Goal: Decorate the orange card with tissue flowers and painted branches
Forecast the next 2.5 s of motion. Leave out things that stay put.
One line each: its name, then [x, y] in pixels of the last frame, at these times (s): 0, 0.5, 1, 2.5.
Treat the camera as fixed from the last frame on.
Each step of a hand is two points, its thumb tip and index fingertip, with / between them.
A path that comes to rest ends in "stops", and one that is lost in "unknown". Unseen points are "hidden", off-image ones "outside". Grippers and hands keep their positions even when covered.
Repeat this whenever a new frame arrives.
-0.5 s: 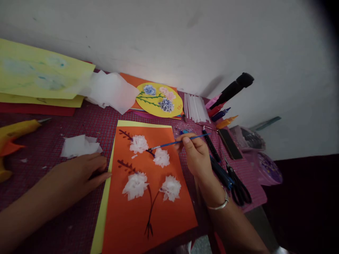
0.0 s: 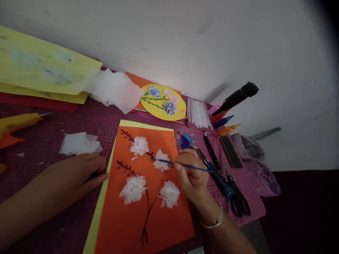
thin blue paintbrush: [180, 165] [177, 164] [178, 154] [176, 160]
right hand: [175, 163]/[172, 167] [172, 161]/[169, 167] [179, 154]/[174, 153] [172, 160]/[166, 160]

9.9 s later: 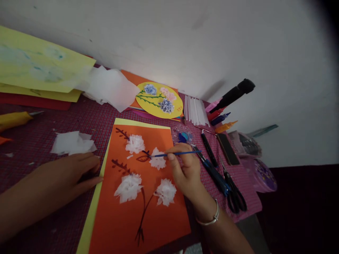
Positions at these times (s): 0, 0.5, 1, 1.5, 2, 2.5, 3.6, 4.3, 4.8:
thin blue paintbrush: [173, 154] [167, 156] [164, 160] [167, 156] [165, 155] [164, 155] [173, 153] stops
right hand: [169, 154]/[165, 156] [163, 157]/[158, 157] [159, 161]/[152, 163] [164, 158]/[158, 158] [161, 155]/[155, 157] [163, 155]/[158, 156] [171, 153]/[166, 154] [167, 155]/[162, 157] [167, 155]/[162, 155]

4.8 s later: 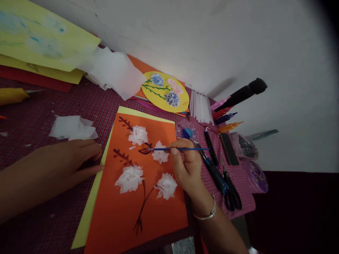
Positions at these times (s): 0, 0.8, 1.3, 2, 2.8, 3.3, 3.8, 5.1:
thin blue paintbrush: [176, 149] [180, 144] [175, 143] [176, 143] [177, 145] [188, 141] [196, 131] [213, 154]
left hand: [103, 163]/[87, 166] [103, 163]/[89, 167] [103, 163]/[89, 167] [103, 163]/[88, 167] [103, 163]/[88, 166] [105, 164]/[89, 164] [98, 141]/[88, 146] [93, 248]/[101, 227]
right hand: [173, 149]/[167, 149] [179, 145]/[174, 144] [174, 144]/[168, 142] [173, 144]/[168, 142] [175, 146]/[170, 145] [196, 137]/[190, 139] [205, 126]/[204, 131] [221, 151]/[216, 155]

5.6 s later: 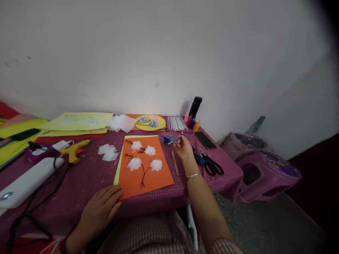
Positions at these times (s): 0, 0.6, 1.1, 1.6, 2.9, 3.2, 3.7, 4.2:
thin blue paintbrush: [176, 140] [174, 141] [168, 141] [167, 144] [162, 145] [162, 145] [164, 143] [162, 152]
left hand: [118, 200]/[123, 192] [119, 199]/[122, 192] [118, 199]/[124, 191] [119, 203]/[124, 193] [113, 201]/[119, 197] [115, 202]/[121, 194] [116, 203]/[122, 193] [117, 206]/[125, 191]
right hand: [180, 134]/[180, 138] [179, 134]/[178, 138] [175, 135]/[173, 138] [173, 136]/[173, 140] [169, 138]/[168, 141] [169, 138]/[168, 141] [169, 139]/[168, 142] [160, 154]/[157, 155]

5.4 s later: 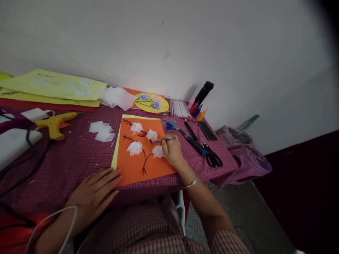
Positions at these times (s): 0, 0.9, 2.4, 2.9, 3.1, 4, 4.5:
thin blue paintbrush: [164, 140] [165, 136] [180, 124] [168, 136] [167, 137] [166, 137] [168, 133]
right hand: [163, 140]/[159, 142] [162, 136]/[160, 141] [183, 122]/[181, 123] [173, 133]/[169, 135] [171, 134]/[167, 136] [169, 134]/[166, 139] [175, 127]/[173, 131]

